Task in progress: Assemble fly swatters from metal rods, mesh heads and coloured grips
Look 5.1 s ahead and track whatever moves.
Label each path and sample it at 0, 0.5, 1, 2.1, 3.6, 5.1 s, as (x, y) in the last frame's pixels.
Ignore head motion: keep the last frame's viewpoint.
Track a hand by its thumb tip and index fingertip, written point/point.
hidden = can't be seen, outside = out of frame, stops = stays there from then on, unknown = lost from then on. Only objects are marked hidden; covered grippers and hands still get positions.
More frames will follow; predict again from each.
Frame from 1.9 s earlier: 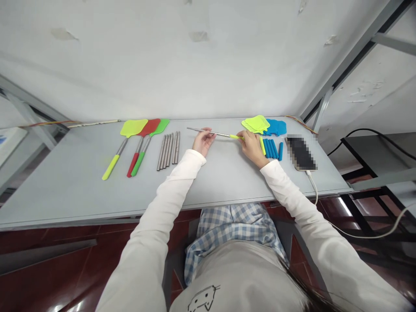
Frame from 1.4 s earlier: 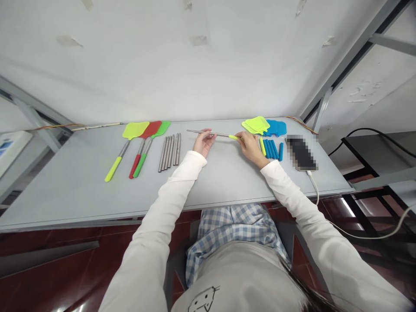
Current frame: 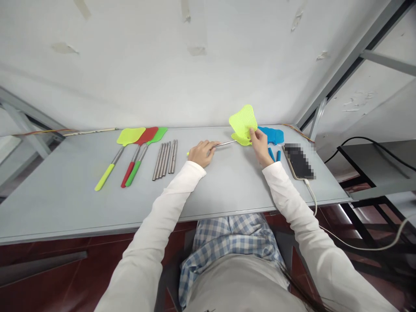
metal rod: (218, 145) (216, 144) (217, 144) (217, 144) (209, 145) (153, 151)
yellow grip: (190, 153) (188, 154) hidden (188, 157) (178, 155) (142, 172)
yellow mesh head: (243, 121) (248, 127) (249, 126) (248, 129) (240, 133) (163, 134)
metal rod: (175, 157) (175, 157) (175, 157) (175, 157) (175, 157) (174, 148)
left hand: (215, 148)/(219, 143) (216, 146)/(217, 143) (216, 145)/(218, 142) (216, 147)/(218, 143) (209, 146)/(208, 143) (183, 155)/(178, 150)
right hand: (250, 128)/(248, 132) (241, 135)/(245, 130) (242, 135)/(245, 130) (240, 136)/(242, 135) (244, 134)/(240, 131) (256, 148)/(254, 147)

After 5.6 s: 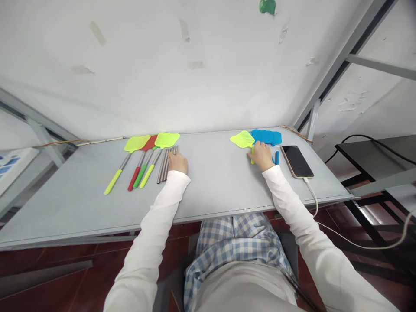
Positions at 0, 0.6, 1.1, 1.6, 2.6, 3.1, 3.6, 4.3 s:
metal rod: (177, 153) (199, 155) (214, 148) (212, 147) (218, 144) (220, 148) (219, 148) (216, 146)
yellow grip: (252, 159) (239, 154) (236, 153) (234, 150) (205, 155) (192, 157) stops
yellow mesh head: (242, 140) (242, 140) (242, 140) (242, 140) (238, 142) (238, 129) (244, 129) (242, 132)
left hand: (184, 159)/(179, 154) (197, 158)/(194, 158) (207, 142)/(204, 144) (210, 143)/(207, 145) (219, 148)/(222, 142) (216, 151)/(217, 150) (213, 150)/(216, 148) (213, 151)/(215, 147)
right hand: (250, 153)/(253, 148) (239, 157)/(240, 155) (237, 152)/(235, 152) (234, 151)/(233, 151) (235, 146)/(241, 143) (244, 138)/(247, 139) (240, 142)/(244, 136) (235, 144)/(237, 142)

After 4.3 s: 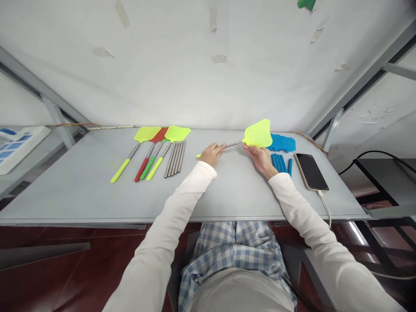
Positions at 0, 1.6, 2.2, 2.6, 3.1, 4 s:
metal rod: (228, 146) (160, 149) (181, 149) (176, 152) stops
yellow grip: (200, 155) hidden hidden (160, 175) (162, 173) (162, 173)
yellow mesh head: (258, 134) (176, 124) (191, 131) (187, 137) stops
metal rod: (182, 157) (183, 152) (223, 151) (228, 153) (235, 156) (231, 152)
bunch of metal rods: (174, 159) (174, 162) (217, 158) (223, 160) (226, 161) (224, 167)
left hand: (224, 150)/(226, 147) (160, 160)/(158, 152) (176, 158)/(178, 152) (170, 163)/(170, 156) (229, 157)/(235, 153) (228, 142)/(229, 146)
right hand: (249, 147)/(251, 144) (171, 168)/(167, 164) (211, 162)/(211, 159) (218, 163)/(217, 159) (234, 159)/(238, 154) (265, 166)/(262, 159)

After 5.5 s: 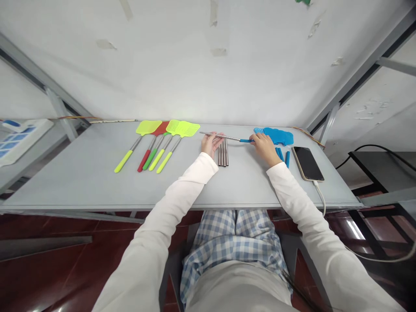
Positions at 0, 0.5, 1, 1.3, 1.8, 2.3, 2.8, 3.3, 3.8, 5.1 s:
metal rod: (223, 137) (222, 135) (218, 135) (206, 135) (213, 125) (228, 142) (228, 139) (227, 140) (224, 142) (184, 145)
blue grip: (247, 141) (246, 138) (238, 138) (210, 148) (209, 157) (201, 149) (199, 151) (199, 153) (194, 152) hidden
blue mesh head: (281, 136) (281, 136) (281, 136) (280, 137) (279, 112) (254, 120) (254, 122) (253, 125) (253, 126) (191, 131)
left hand: (215, 133)/(214, 134) (218, 131)/(214, 133) (221, 128)/(219, 133) (201, 122)/(209, 131) (216, 126)/(220, 128) (228, 145)/(231, 140) (225, 142)/(227, 137) (225, 144)/(228, 138) (224, 143)/(227, 138) (183, 154)/(181, 144)
right hand: (252, 141)/(249, 141) (251, 140)/(248, 139) (247, 134)/(243, 136) (263, 136)/(275, 133) (284, 115)/(282, 117) (246, 131)/(255, 134) (246, 131)/(254, 135) (243, 135)/(248, 137) (241, 137)/(244, 140) (228, 151)/(229, 148)

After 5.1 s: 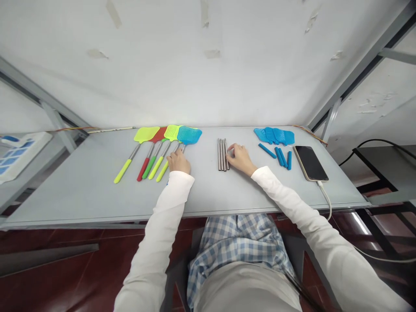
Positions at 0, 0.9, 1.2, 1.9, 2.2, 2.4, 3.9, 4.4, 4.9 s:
metal rod: (219, 155) (221, 144) (224, 141) (220, 139) (224, 141) (224, 142) (228, 143) (221, 143) (216, 127)
blue grip: (267, 151) (267, 151) (267, 151) (254, 144) (249, 143) (249, 144) (250, 143) (243, 145) (216, 153)
bunch of metal rods: (224, 155) (227, 155) (230, 155) (240, 152) stops
left hand: (183, 160)/(180, 149) (224, 151)/(227, 146) (236, 144)/(234, 143) (218, 132)/(217, 137) (221, 133)/(220, 139) (222, 134)/(221, 140) (233, 138)/(231, 142) (239, 141)/(239, 143) (219, 126)/(222, 137)
right hand: (228, 154)/(229, 151) (236, 156)/(233, 148) (244, 150)/(243, 141) (254, 145)/(251, 144) (248, 143)/(245, 143) (248, 143)/(245, 143) (247, 142)/(243, 143) (246, 139)/(243, 136) (257, 137)/(257, 138)

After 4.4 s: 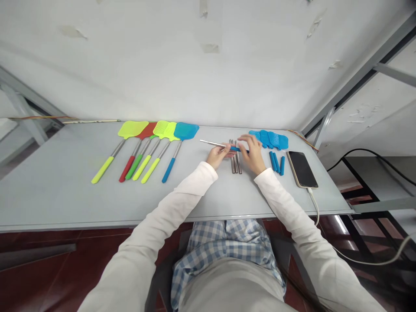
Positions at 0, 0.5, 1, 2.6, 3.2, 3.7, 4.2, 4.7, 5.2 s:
metal rod: (215, 145) (210, 128) (223, 145) (219, 143) (218, 142) (216, 145) (216, 144) (220, 150) (220, 151)
blue grip: (237, 150) (210, 159) (191, 152) (190, 146) (187, 148) (186, 146) (185, 145) (186, 152) (184, 154)
blue mesh head: (269, 139) (266, 139) (265, 139) (248, 132) (249, 131) (255, 140) (255, 138) (253, 146) (253, 147)
left hand: (233, 144)/(233, 146) (214, 128)/(216, 139) (219, 150)/(221, 147) (216, 146)/(219, 142) (215, 144)/(217, 140) (214, 145)/(215, 144) (213, 145)/(214, 144) (217, 152)/(218, 148) (218, 153)/(218, 149)
right hand: (241, 143)/(237, 139) (252, 140)/(252, 141) (247, 142)/(256, 137) (254, 138)/(259, 140) (252, 139)/(258, 141) (251, 148)/(252, 140) (252, 145)/(252, 140) (254, 140)/(254, 141) (254, 140)/(255, 141)

